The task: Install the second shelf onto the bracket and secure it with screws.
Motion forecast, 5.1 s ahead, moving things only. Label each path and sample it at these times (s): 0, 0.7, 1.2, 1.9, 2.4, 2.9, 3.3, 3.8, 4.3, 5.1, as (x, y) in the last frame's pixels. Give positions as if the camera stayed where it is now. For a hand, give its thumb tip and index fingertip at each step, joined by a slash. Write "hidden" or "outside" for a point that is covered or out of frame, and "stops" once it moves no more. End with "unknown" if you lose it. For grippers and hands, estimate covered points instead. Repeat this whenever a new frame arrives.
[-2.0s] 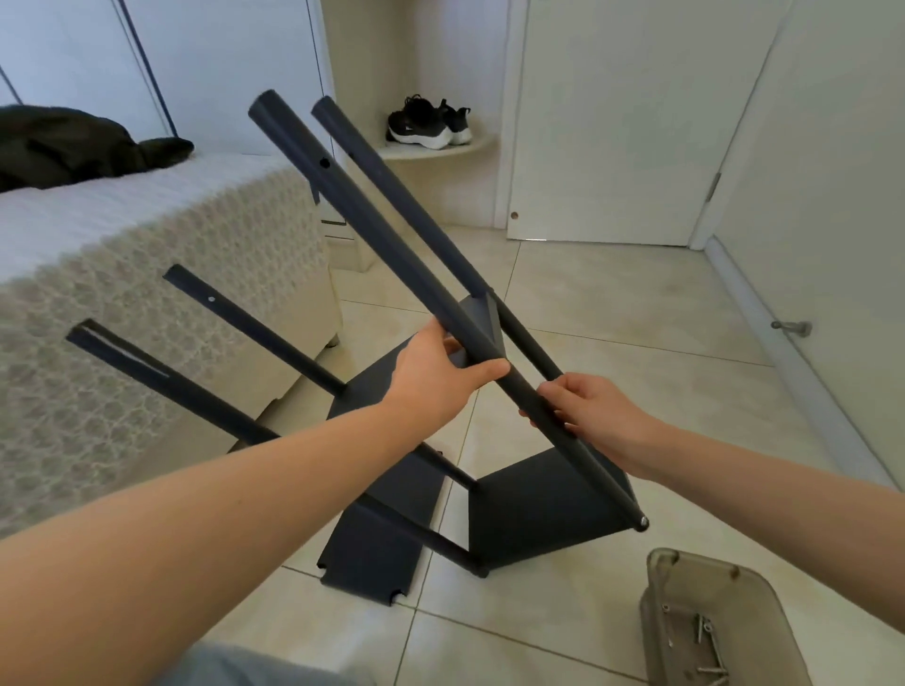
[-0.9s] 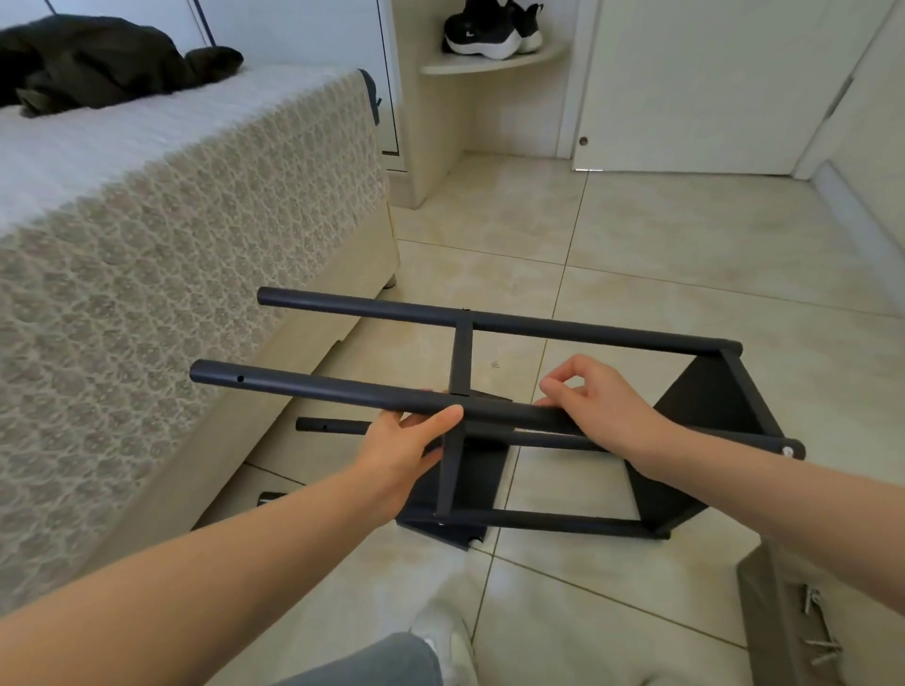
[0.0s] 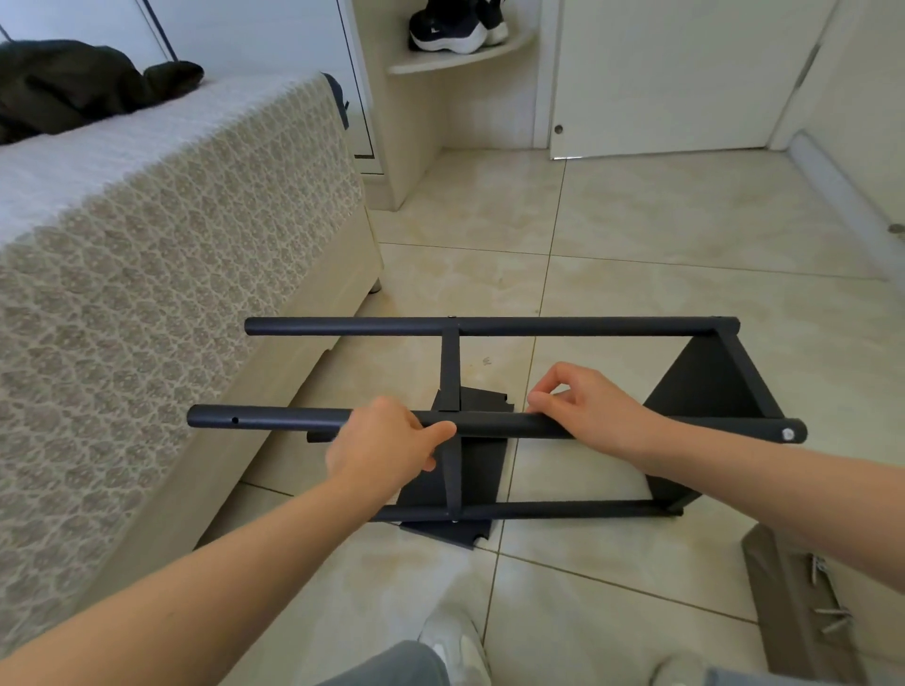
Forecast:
black four-post shelf rack: (452, 421) (472, 432) (476, 448) (463, 435) (465, 435) (462, 436) (465, 448) (469, 468) stops
left hand: (451, 416)/(430, 453) (478, 437)/(493, 398) (490, 461)/(498, 431) (478, 454)/(480, 383) (477, 455)/(479, 387) (476, 457)/(477, 390) (482, 498)/(483, 428) (486, 542)/(490, 468) (485, 534)/(490, 465) (483, 532)/(491, 461)
right hand: (527, 392)/(530, 398) (543, 406)/(548, 413) (537, 422)/(542, 428) (469, 436)/(463, 441) (472, 443)/(469, 452) (469, 449)/(458, 458) (474, 486)/(464, 499) (474, 511)/(463, 524) (468, 510)/(458, 523) (473, 505)/(466, 513)

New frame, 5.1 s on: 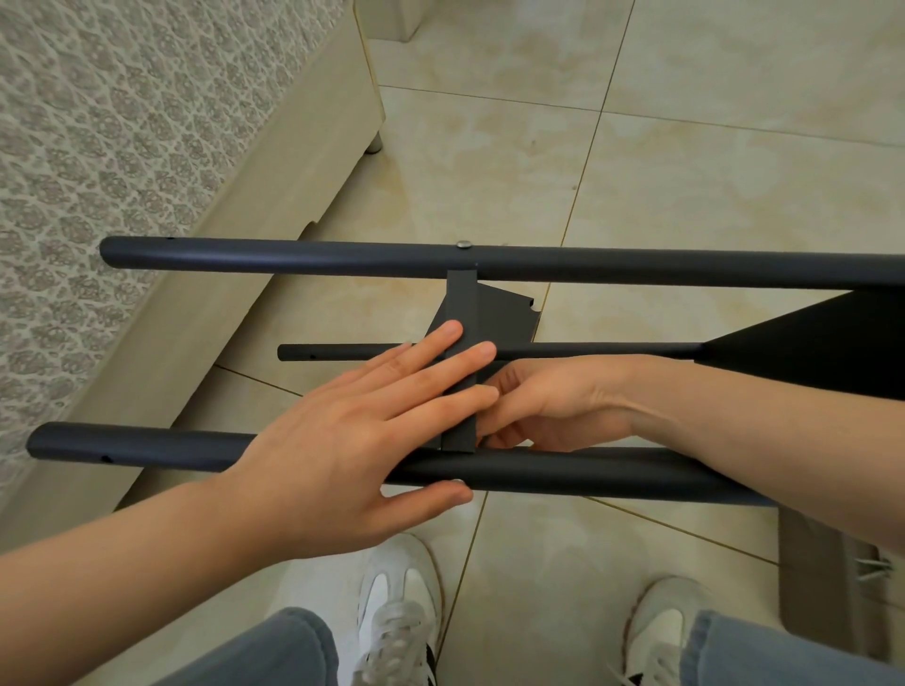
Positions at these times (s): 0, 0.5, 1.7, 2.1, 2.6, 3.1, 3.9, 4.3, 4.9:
black four-post shelf rack: (461, 379) (460, 379) (461, 372) (460, 374) (461, 371) (461, 367) (459, 368) (460, 365) (459, 360)
left hand: (468, 479)/(489, 383) (468, 479)/(489, 382) (470, 471)/(488, 375) (471, 476)/(490, 379) (473, 472)/(493, 379) (472, 468)/(492, 376) (472, 468)/(491, 369) (470, 464)/(489, 366) (471, 454)/(493, 353)

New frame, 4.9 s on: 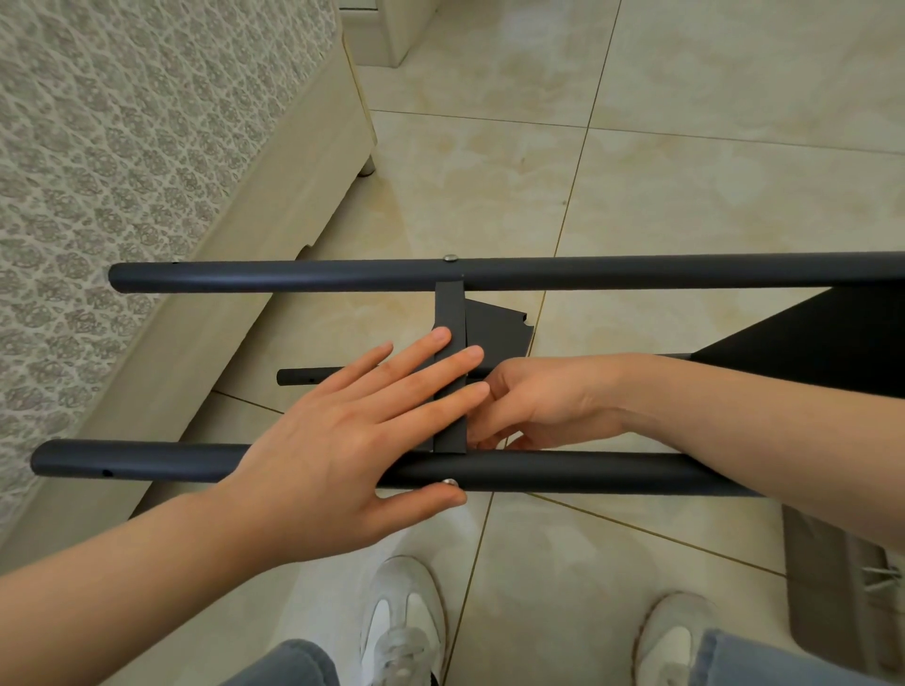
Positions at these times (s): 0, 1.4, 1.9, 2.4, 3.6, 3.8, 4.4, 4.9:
black four-post shelf rack: (451, 385) (465, 381) (460, 379) (460, 374) (444, 264) (444, 243) (557, 204) (587, 233)
left hand: (464, 480)/(483, 377) (363, 404)/(384, 378) (335, 426)/(351, 444) (350, 396)/(339, 388) (360, 28)/(324, 27) outside outside unknown
right hand: (462, 440)/(450, 453) (524, 407)/(517, 402) (527, 409)/(500, 378) (530, 399)/(507, 382) (609, 241)/(603, 197) (632, 235)/(617, 190) (784, 248)/(766, 193) outside

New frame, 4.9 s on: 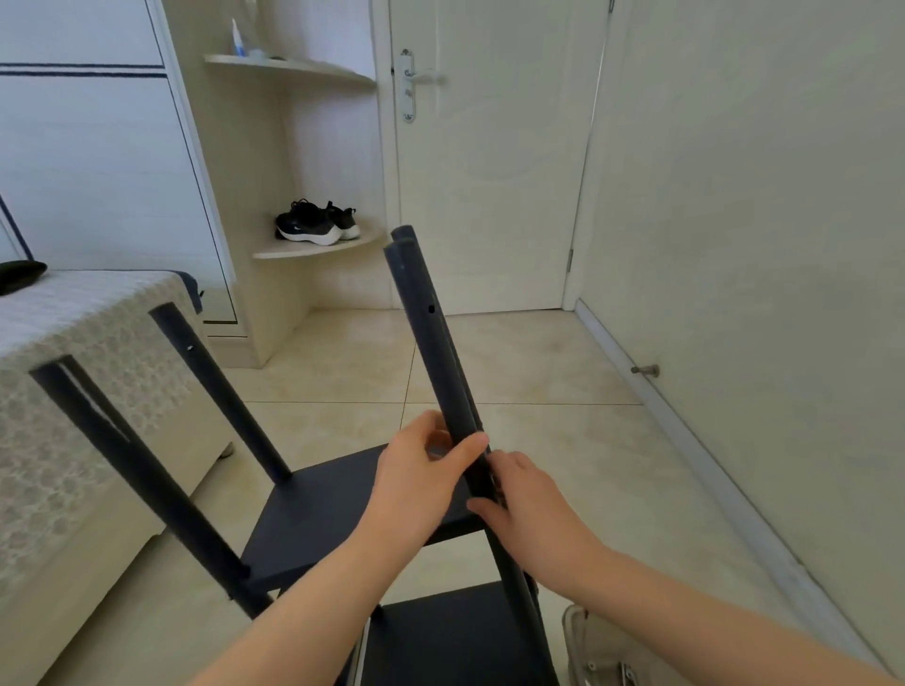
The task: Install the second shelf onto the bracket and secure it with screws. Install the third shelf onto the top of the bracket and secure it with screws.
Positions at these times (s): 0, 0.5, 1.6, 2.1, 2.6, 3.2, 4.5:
black four-post shelf rack: (353, 509) (411, 511) (467, 500) (488, 500) stops
black shelf panel with notched corners: (296, 660) (296, 660) (296, 660) (296, 660) (296, 660) (300, 657) (231, 646)
left hand: (481, 430)/(471, 425) (432, 554)/(436, 484) (431, 572)/(488, 500) outside/(398, 658) outside outside (174, 672)/outside
right hand: (465, 491)/(465, 465) (529, 499)/(526, 477) (590, 525)/(597, 515) (550, 602)/(554, 627) outside outside (273, 672)/(270, 673)

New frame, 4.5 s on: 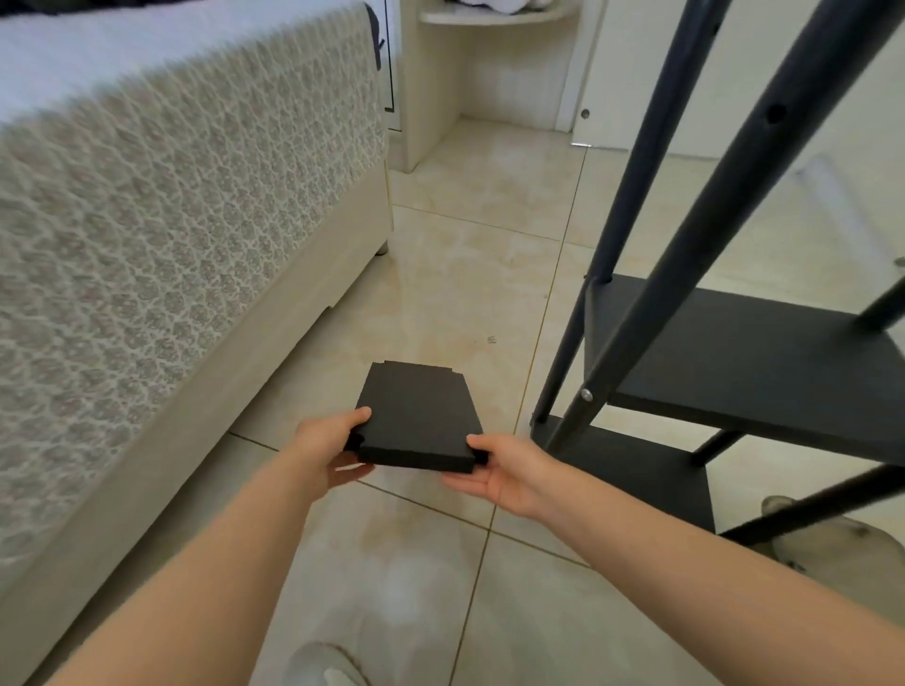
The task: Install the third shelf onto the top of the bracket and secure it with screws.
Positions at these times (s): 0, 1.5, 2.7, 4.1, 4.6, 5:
black shelf panel with notched corners: (417, 413) outside outside outside outside outside
left hand: (373, 418)/(366, 429) (592, 320)/(561, 349) unknown
right hand: (464, 448)/(456, 447) outside unknown

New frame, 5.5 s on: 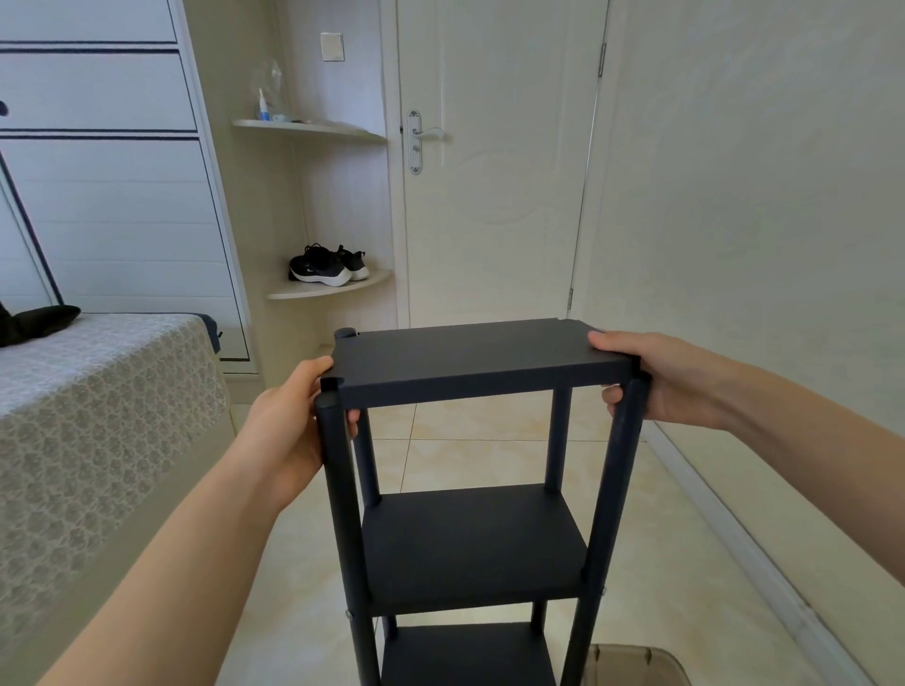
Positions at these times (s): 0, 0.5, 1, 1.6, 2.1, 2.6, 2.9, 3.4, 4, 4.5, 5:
black shelf panel with notched corners: (474, 356) (473, 369) (472, 370) (477, 381) (476, 376) (475, 379) (477, 378) (473, 373) (472, 370) (463, 377) (465, 374)
left hand: (332, 356)/(353, 372) (335, 362)/(350, 375) (336, 365)/(344, 381) (357, 368)/(361, 387) (356, 361)/(359, 382) (360, 367)/(367, 390) (358, 364)/(364, 381) (345, 361)/(359, 380) (348, 362)/(361, 380) (341, 367)/(354, 383) (335, 361)/(355, 379)
right hand: (581, 339)/(574, 356) (588, 365)/(574, 362) (597, 357)/(588, 368) (589, 370)/(586, 382) (592, 356)/(589, 369) (586, 364)/(588, 375) (589, 362)/(589, 373) (599, 360)/(600, 363) (594, 353)/(584, 356) (585, 360)/(584, 365) (585, 365)/(584, 368)

